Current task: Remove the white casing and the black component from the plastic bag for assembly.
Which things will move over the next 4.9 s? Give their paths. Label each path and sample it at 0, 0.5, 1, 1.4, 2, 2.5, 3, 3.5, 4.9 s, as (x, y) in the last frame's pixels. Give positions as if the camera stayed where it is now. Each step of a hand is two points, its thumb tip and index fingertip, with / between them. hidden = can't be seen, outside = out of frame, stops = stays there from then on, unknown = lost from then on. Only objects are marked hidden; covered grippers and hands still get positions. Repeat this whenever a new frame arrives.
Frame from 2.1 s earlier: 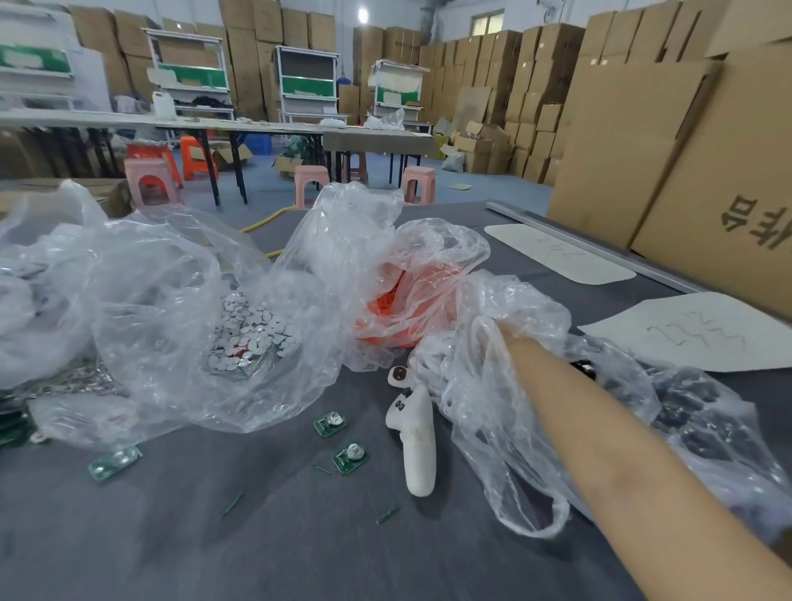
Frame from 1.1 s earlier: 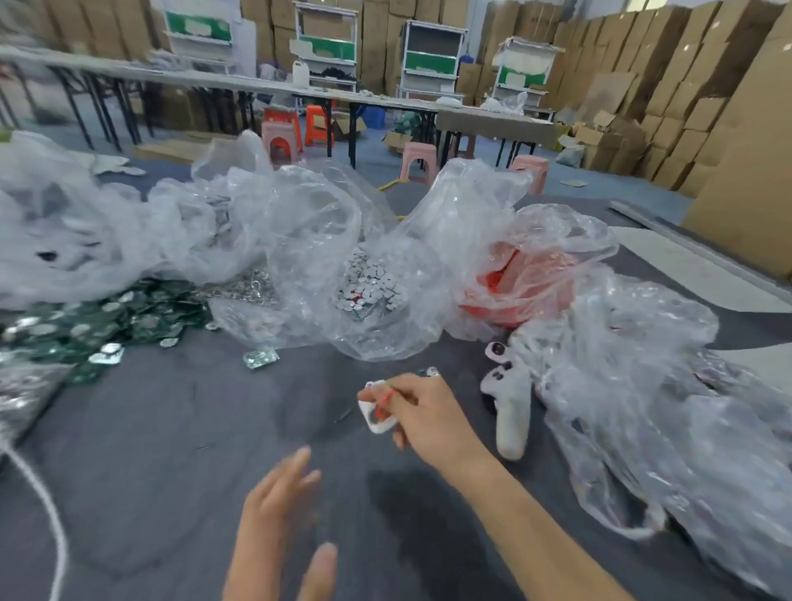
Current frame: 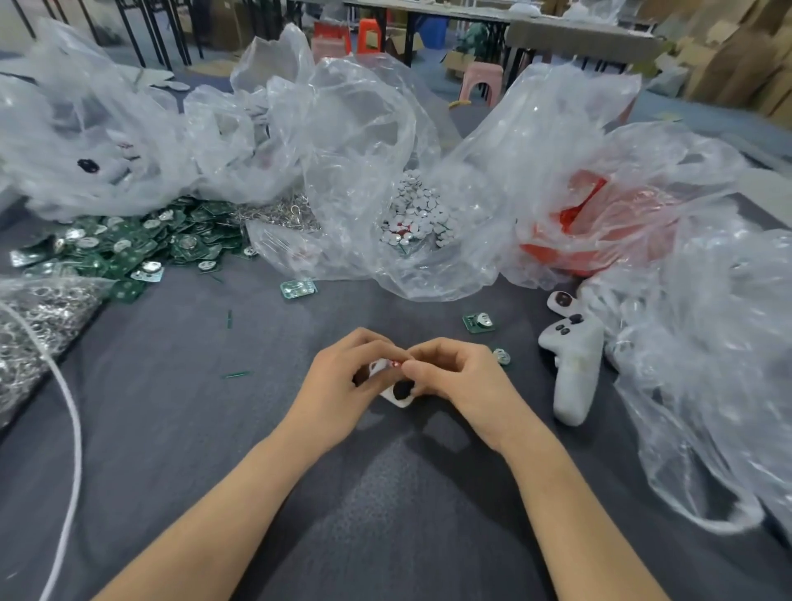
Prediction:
white plastic casing: (392, 384) (383, 347) (384, 359) (386, 362) (387, 362) (385, 364) (382, 367) stops
small red ring: (396, 364) (414, 339) (394, 347) (393, 348) (393, 348) (392, 351) (387, 352) (392, 359) (388, 363)
left hand: (403, 368)/(415, 363) (390, 362)/(387, 319) (392, 363)/(403, 334) (388, 350)/(404, 334) (389, 351)/(405, 329) (388, 353)/(407, 334) (383, 348)/(408, 338) (392, 364)/(409, 342) (401, 376)/(417, 347)
right hand: (402, 366)/(399, 361) (416, 351)/(418, 342) (401, 357)/(404, 339) (400, 360)/(399, 341) (400, 357)/(400, 338) (400, 361)/(399, 341) (396, 362)/(395, 345) (390, 372)/(399, 362) (402, 359)/(403, 355)

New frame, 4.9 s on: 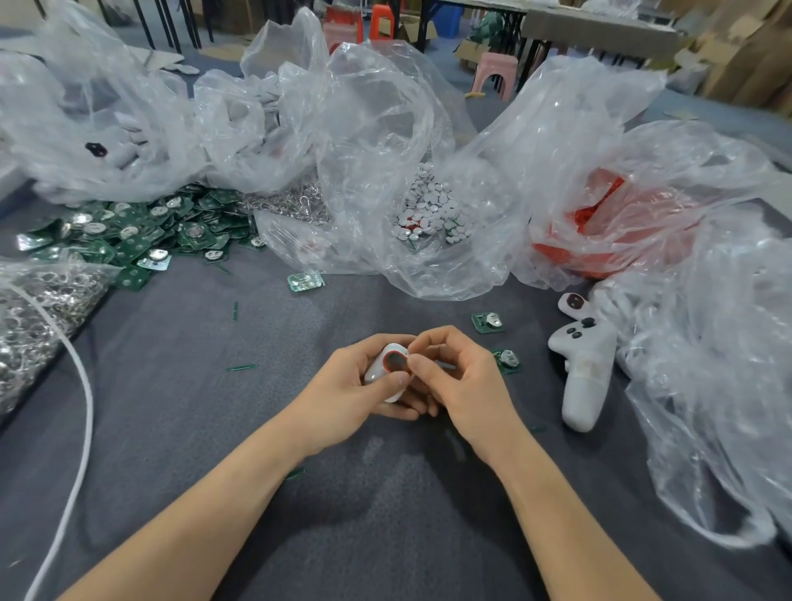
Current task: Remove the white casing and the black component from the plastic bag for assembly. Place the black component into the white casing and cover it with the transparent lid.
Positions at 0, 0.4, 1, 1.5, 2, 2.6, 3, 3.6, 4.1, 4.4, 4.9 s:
white plastic casing: (389, 372) (393, 379) (430, 387) (428, 372) (434, 375) (433, 370) (449, 380) (456, 384) (460, 386) (462, 388) (480, 373)
small red ring: (395, 362) (397, 370) (433, 381) (430, 363) (437, 366) (439, 361) (456, 373) (467, 379) (474, 383) (477, 386) (494, 383)
black round component: hidden hidden hidden hidden hidden (507, 336) (499, 357) (486, 371) (475, 384) (478, 386) (494, 381)
left hand: (408, 376)/(425, 346) (395, 348)/(412, 370) (435, 368)/(454, 371) (433, 353)/(450, 352) (449, 361)/(455, 354) (453, 374)/(442, 348) (472, 387)/(463, 360) (475, 397)/(482, 340) (477, 402)/(491, 354) (482, 407)/(493, 355) (458, 377)/(470, 352)
right hand: (410, 359)/(411, 354) (401, 370)/(402, 353) (464, 364)/(451, 366) outside outside (511, 347)/(500, 326) (507, 358)/(505, 349) (484, 372)/(469, 356) (470, 386)/(473, 351) (471, 388)/(481, 343) (481, 382)/(496, 362)

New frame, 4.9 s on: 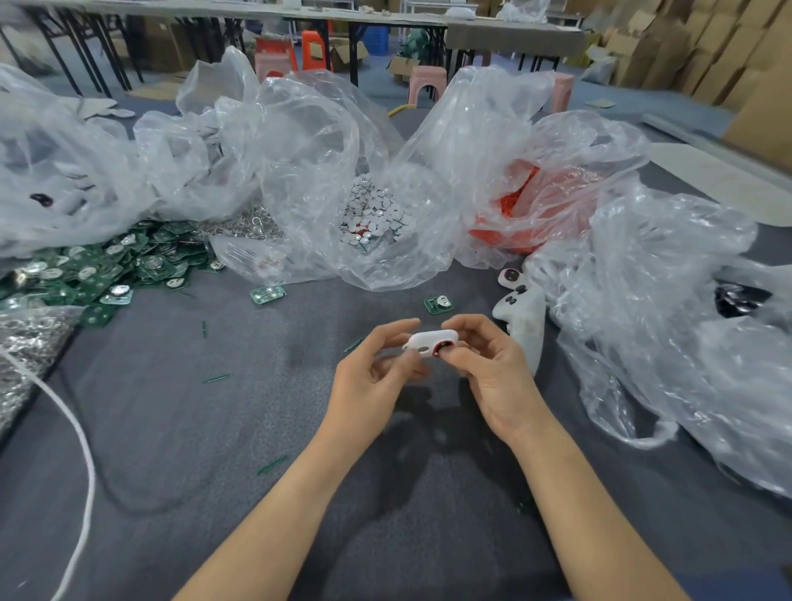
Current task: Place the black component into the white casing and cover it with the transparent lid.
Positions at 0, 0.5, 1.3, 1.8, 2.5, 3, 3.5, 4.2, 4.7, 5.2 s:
white plastic casing: (431, 342) (408, 356) (417, 364) (417, 366) (417, 366) (414, 371) (410, 366) (412, 358) (414, 364) (409, 365)
black round component: (443, 347) (414, 350) (427, 360) (426, 364) (427, 366) (422, 365) (417, 359) (419, 352) (417, 357) (415, 359)
left hand: (413, 349)/(420, 326) (405, 354)/(414, 332) (418, 363)/(428, 341) (416, 360)/(428, 347) (417, 368)/(430, 352) (413, 359)/(419, 360) (410, 357)/(418, 355) (407, 348)/(407, 338) (362, 244)/(366, 241) (364, 249)/(361, 247)
right hand: (433, 350)/(441, 329) (427, 371)/(417, 364) (425, 356)/(429, 341) (424, 357)/(427, 344) (422, 367)/(425, 343) (417, 369)/(418, 349) (420, 365)/(419, 353) (426, 352)/(424, 342) (423, 352)/(419, 350) (425, 353)/(422, 359)

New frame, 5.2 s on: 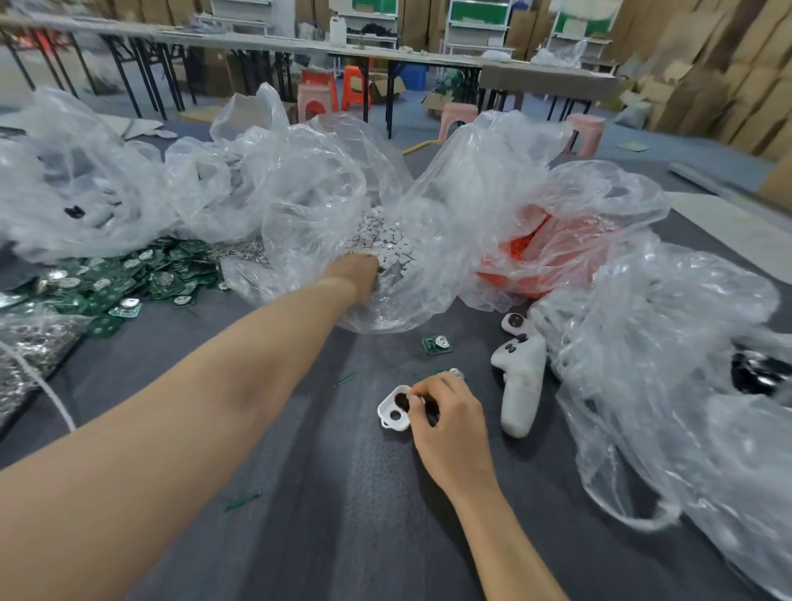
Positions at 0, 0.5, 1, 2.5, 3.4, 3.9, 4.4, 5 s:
black round component: (403, 401) (402, 399) (391, 403) (379, 403) (378, 411) (382, 415) (386, 408) (381, 404)
small white button: hidden hidden (374, 372) (421, 392) (397, 412) hidden hidden hidden
left hand: (369, 281)/(367, 279) (357, 252)/(367, 240) (376, 375)/(378, 365) (375, 410)/(398, 374) (386, 410)/(398, 398) (387, 412)/(400, 402) (394, 430)/(407, 380) (396, 424)/(389, 417)
right hand: (415, 397)/(411, 403) (421, 402)/(402, 399) (413, 397)/(402, 380) (416, 396)/(418, 385) (401, 412)/(396, 407) (398, 412)/(402, 376) (406, 399)/(405, 397) (404, 404)/(405, 394)

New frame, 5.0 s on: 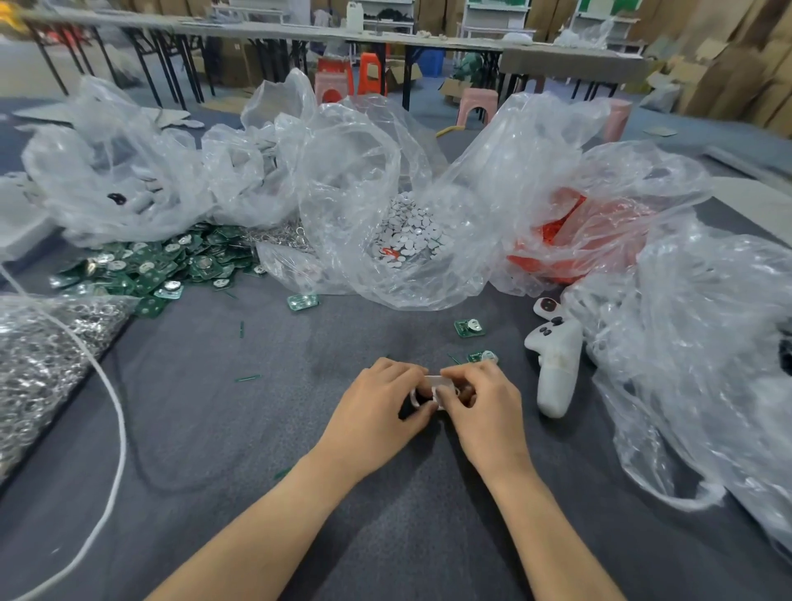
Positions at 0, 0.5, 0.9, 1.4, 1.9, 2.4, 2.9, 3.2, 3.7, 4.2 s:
white plastic casing: (433, 392) (425, 380) (422, 380) (426, 387) (427, 392) (428, 390) (427, 393) (427, 393) (441, 409) (443, 407)
black round component: (419, 383) (415, 380) (419, 388) (417, 389) (418, 394) (418, 390) (427, 401) (427, 401) (447, 418) (445, 413)
transparent lid: hidden hidden hidden hidden (424, 373) (449, 353) (459, 366) (455, 372) (454, 374) (490, 361)
left hand: (433, 402)/(426, 396) (433, 387)/(422, 333) (421, 368)/(407, 323) (443, 397)/(426, 335) (402, 368)/(413, 354) (402, 373)/(411, 348) (395, 376)/(415, 358) (402, 402)/(428, 347) (424, 415)/(443, 360) (444, 427)/(461, 392)
right hand: (440, 384)/(441, 374) (482, 312)/(474, 305) (511, 286)/(497, 283) (483, 285)/(475, 282) (437, 370)/(434, 368) (463, 360)/(467, 350) (470, 362)/(469, 350) (468, 366)/(461, 353) (468, 368)/(461, 353) (473, 368)/(469, 350)

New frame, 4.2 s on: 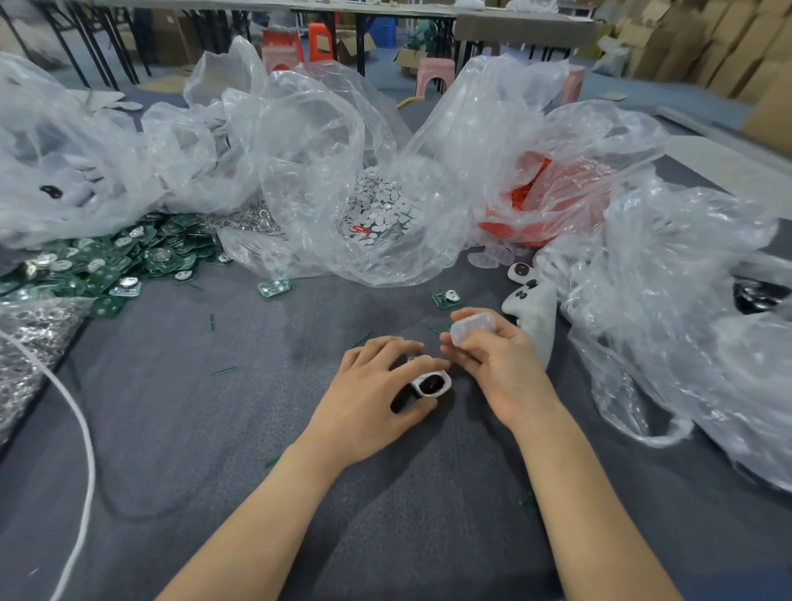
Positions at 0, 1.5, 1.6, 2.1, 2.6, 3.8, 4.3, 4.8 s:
white plastic casing: (429, 378) (417, 369) (416, 368) (417, 368) (415, 369) (417, 369) (418, 369) (408, 372)
black round component: (432, 384) (408, 373) (410, 372) (409, 372) (408, 371) hidden hidden (402, 374)
transparent lid: (471, 328) (419, 361) (417, 364) (416, 363) (415, 366) (418, 368) (419, 368) (408, 371)
left hand: (432, 397)/(446, 361) (417, 385)/(406, 317) (417, 385)/(406, 317) (417, 385)/(408, 321) (416, 386)/(411, 325) (418, 388)/(406, 380) (415, 389)/(405, 378) (424, 387)/(402, 349)
right hand: (456, 337)/(450, 319) (422, 342)/(426, 340) (422, 345)/(425, 342) (427, 348)/(424, 346) (420, 353)/(423, 349) (424, 354)/(424, 347) (422, 342)/(424, 350) (403, 358)/(419, 358)

